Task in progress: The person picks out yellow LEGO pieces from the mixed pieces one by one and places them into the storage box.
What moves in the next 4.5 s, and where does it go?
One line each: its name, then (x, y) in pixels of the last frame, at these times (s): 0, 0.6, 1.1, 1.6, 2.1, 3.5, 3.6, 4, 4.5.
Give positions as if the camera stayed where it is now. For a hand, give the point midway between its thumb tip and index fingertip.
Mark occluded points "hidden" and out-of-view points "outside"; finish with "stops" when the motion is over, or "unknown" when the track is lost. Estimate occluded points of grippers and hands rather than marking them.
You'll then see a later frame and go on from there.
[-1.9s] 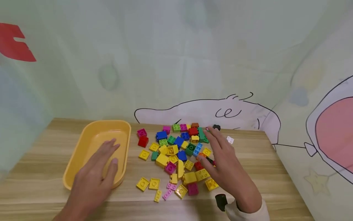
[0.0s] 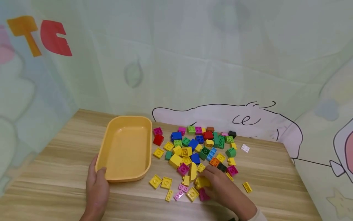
tall yellow block brick: (202, 182) (179, 169) (157, 166) (152, 162) (145, 164) (139, 162) stops
right hand: (193, 183) (172, 171) (149, 166) (145, 163) (138, 165) (134, 162) stops

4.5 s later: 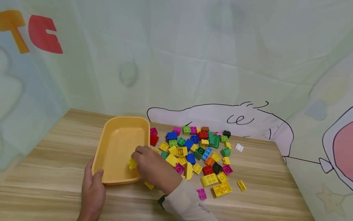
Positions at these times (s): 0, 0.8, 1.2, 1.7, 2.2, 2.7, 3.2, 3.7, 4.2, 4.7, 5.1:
right hand: (129, 164) (129, 165) (127, 166) (127, 166) (126, 167) (126, 167) (126, 168) (125, 167) (132, 161) (184, 163) (196, 174)

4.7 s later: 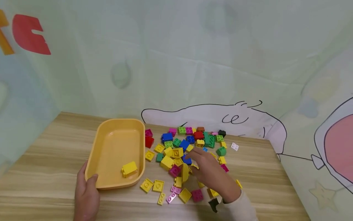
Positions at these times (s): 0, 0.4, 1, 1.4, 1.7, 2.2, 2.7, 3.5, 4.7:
curved yellow studded brick: (201, 184) (201, 184) (203, 180) (203, 181) (202, 179) (195, 171) (180, 167) (160, 165) (144, 163)
right hand: (180, 164) (192, 175) (194, 180) (193, 181) (193, 179) (186, 173) (173, 168) (153, 165) (137, 163)

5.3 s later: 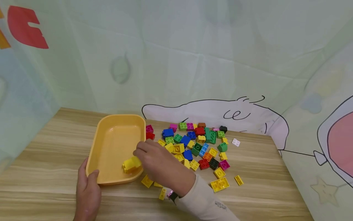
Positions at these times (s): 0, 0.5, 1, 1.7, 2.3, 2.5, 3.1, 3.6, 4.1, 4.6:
curved yellow studded brick: (136, 161) (130, 161) (125, 162) (118, 164) (114, 168) (113, 169) (113, 171) (113, 173) hidden hidden
right hand: (133, 161) (127, 162) (121, 163) (113, 163) (108, 168) (107, 169) (107, 170) stops

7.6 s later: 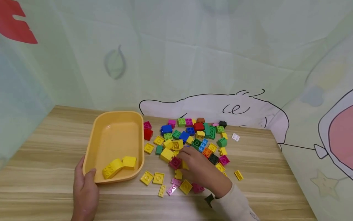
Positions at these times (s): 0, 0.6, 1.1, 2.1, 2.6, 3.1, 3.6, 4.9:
yellow half-round brick: (185, 165) (185, 166) (185, 165) (175, 156) (169, 154) (164, 154) (159, 153) (150, 154)
right hand: (171, 165) (173, 167) (174, 166) (165, 155) (158, 153) (153, 151) (149, 152) (139, 153)

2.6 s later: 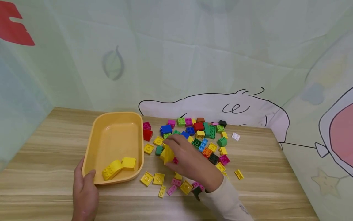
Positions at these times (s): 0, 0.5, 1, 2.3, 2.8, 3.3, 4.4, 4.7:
yellow half-round brick: (168, 155) (163, 154) (159, 154) (150, 155) (142, 156) (137, 159) (128, 162) (128, 162)
right hand: (158, 153) (152, 152) (148, 152) (139, 154) (132, 155) (127, 158) (118, 161) (118, 162)

